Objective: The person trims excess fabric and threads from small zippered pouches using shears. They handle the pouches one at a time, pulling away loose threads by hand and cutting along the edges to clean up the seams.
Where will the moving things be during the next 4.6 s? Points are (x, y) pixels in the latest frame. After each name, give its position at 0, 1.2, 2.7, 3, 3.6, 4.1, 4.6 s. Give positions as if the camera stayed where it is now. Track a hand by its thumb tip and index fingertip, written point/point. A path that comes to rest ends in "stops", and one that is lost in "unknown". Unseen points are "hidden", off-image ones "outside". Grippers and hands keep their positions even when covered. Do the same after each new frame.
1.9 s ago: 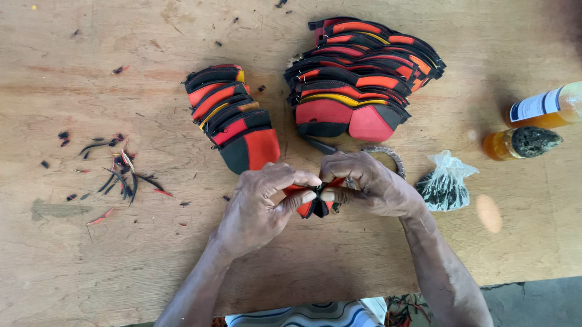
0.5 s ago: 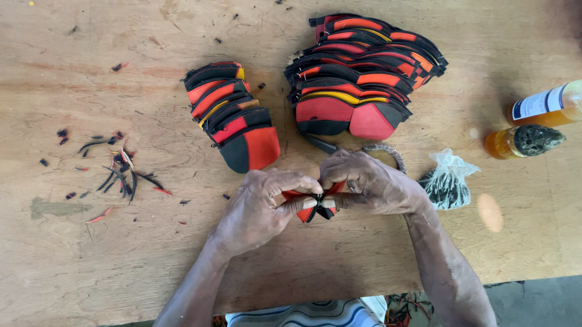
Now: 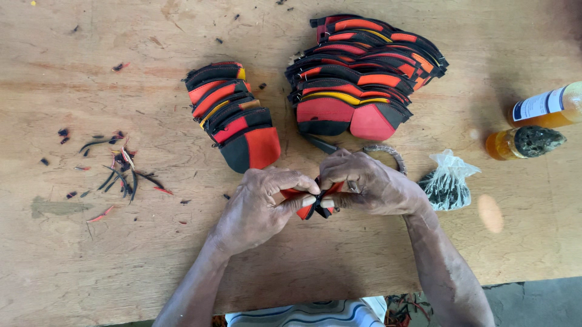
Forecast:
orange and black zippered pouch: (315, 202) (314, 199) (307, 191) (308, 193) (302, 172) (289, 164) (297, 170)
left hand: (313, 201)/(315, 189) (310, 195)/(316, 181) (307, 181)/(306, 180) (307, 181)/(302, 164) (300, 157)/(298, 121) (285, 140)/(283, 126) (288, 146)/(292, 133)
right hand: (324, 210)/(319, 193) (323, 202)/(319, 188) (316, 197)/(303, 184) (320, 188)/(321, 179) (321, 167)/(325, 166) (307, 166)/(313, 160) (309, 156)/(309, 156)

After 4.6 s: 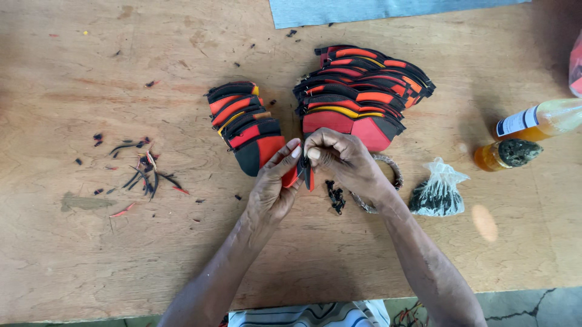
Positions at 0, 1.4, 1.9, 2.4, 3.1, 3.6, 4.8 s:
orange and black zippered pouch: (299, 171) (322, 149) (320, 158) (323, 163) (323, 170) (319, 170) (325, 152)
left hand: (292, 153)/(296, 143) (324, 179)/(317, 140) (318, 178)/(316, 140) (311, 165)/(312, 152) (320, 163)/(309, 152) (303, 156)/(299, 157) (310, 165)/(319, 146)
right hand: (309, 154)/(309, 156) (324, 174)/(320, 165) (323, 171)/(323, 171) (317, 166)/(318, 174) (316, 174)/(314, 165) (313, 181)/(309, 172) (323, 164)/(317, 159)

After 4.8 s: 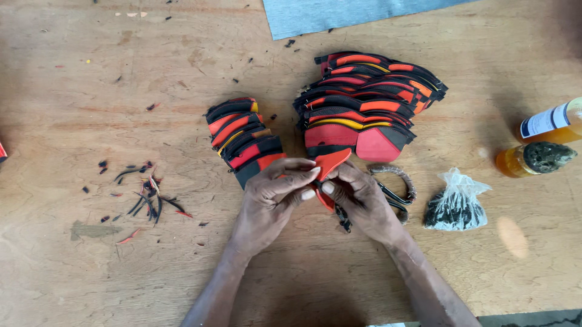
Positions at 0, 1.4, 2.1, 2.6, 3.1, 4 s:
orange and black zippered pouch: (326, 174) (313, 197) (312, 198) (310, 203) (305, 208) (306, 193)
left hand: (311, 190)/(319, 171) (303, 188)/(297, 178) (303, 188)/(301, 181) (299, 188)/(297, 184) (297, 193)/(292, 187) (303, 197)/(302, 180)
right hand: (326, 186)/(319, 182) (336, 191)/(328, 182) (320, 197)/(332, 189) (314, 200)/(326, 183) (311, 201)/(319, 190) (321, 199)/(329, 176)

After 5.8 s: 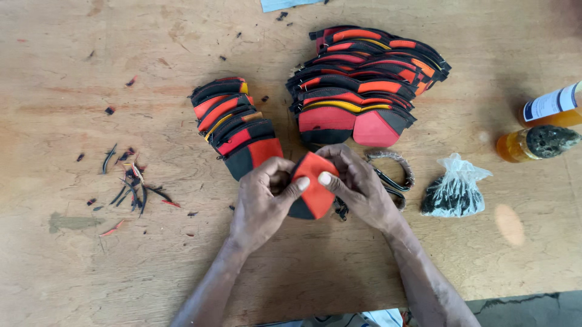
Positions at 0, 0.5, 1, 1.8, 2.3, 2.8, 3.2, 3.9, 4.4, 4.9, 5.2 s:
orange and black zippered pouch: (313, 187) (303, 166) (289, 177) (287, 171) (283, 186) (284, 189) (282, 189) (302, 173) (284, 169) (265, 158) (259, 157)
large shears with wrapped handles: (378, 173) (378, 173) (378, 173) (378, 173) (378, 173) (378, 173) (378, 173) (378, 173) (360, 180) (393, 174) (328, 197)
left hand: (305, 181)/(300, 177) (306, 177)/(295, 157) (275, 164)/(275, 161) (295, 176)/(284, 152) (288, 173)/(281, 161) (294, 178)/(292, 166) (291, 173)/(290, 168) (314, 185)/(303, 155) (306, 179)/(290, 153) (291, 167)/(268, 142) (288, 163)/(265, 144)
right hand: (321, 176)/(321, 159) (340, 154)/(317, 159) (306, 197)/(308, 180) (309, 191)/(311, 183) (301, 203)/(303, 196) (302, 198)/(303, 199) (327, 186)/(327, 185) (333, 163)/(312, 160) (392, 198)/(379, 166) (371, 210)/(380, 203) (321, 216)/(328, 215)

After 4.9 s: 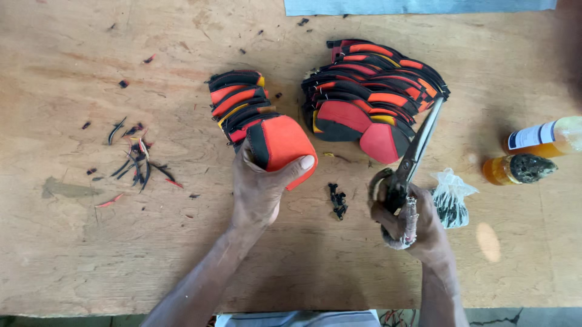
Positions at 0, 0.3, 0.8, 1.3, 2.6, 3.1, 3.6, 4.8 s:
orange and black zippered pouch: (282, 150) (280, 146) (286, 146) (283, 145) (330, 235) (275, 162) (262, 147) (252, 149)
large shears with wrapped handles: (406, 173) (344, 190) (330, 192) (329, 194) (402, 198) stops
pinkish red and black zippered pouch: (363, 130) (363, 130) (363, 130) (363, 130) (363, 130) (363, 130) (363, 130) (326, 176)
left hand: (306, 161)/(286, 135) (309, 155)/(288, 134) (317, 153)/(301, 144) (313, 151)/(296, 138) (323, 243)/(321, 238) (267, 178)/(225, 130) (254, 155)/(262, 116) (317, 173)/(319, 158)
right hand: (371, 211)/(380, 204) (322, 213)/(328, 214) (310, 220)/(316, 217) (313, 215)/(319, 218) (360, 218)/(343, 186) (290, 166)/(300, 137) (283, 158)/(283, 125) (333, 168)/(339, 160)

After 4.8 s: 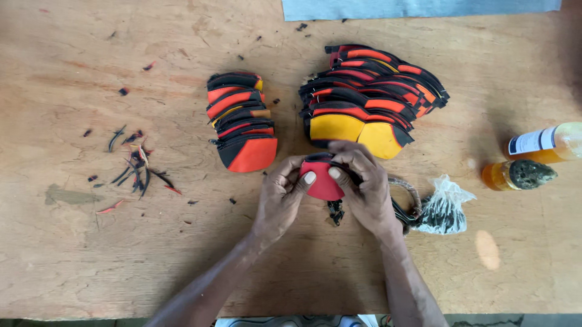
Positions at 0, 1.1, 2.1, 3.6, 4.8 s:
pinkish red and black zippered pouch: (323, 178) (317, 176) (310, 160) (330, 157) (319, 158)
left hand: (314, 175)/(316, 161) (315, 183)/(308, 178) (277, 159)/(272, 160) (280, 154)/(291, 159) (285, 154)/(288, 141)
right hand: (330, 171)/(336, 163) (327, 179)/(333, 170) (329, 174)/(333, 168) (350, 156)/(364, 148) (344, 159)/(365, 150)

